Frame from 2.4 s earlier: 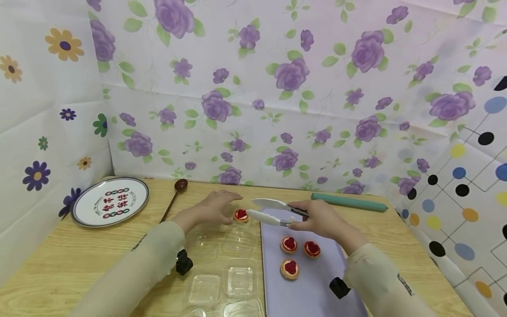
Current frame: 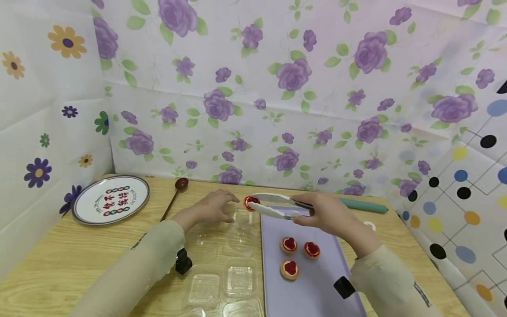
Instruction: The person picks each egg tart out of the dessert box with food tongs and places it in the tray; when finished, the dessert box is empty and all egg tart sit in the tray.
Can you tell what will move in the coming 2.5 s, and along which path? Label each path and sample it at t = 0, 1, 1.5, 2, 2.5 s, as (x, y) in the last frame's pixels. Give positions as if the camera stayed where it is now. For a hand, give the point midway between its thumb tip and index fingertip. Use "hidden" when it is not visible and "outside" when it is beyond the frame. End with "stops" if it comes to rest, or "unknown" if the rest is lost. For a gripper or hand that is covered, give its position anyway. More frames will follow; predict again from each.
white food tongs with black handle: (279, 207) (352, 268) (352, 282) (353, 282) (360, 268)
egg tart with red topping: (252, 203) (312, 253) (314, 268) stops
left hand: (235, 210) (234, 208) (228, 207) (221, 209) (211, 216)
right hand: (288, 208) (359, 272) (359, 284) (361, 286) (365, 272)

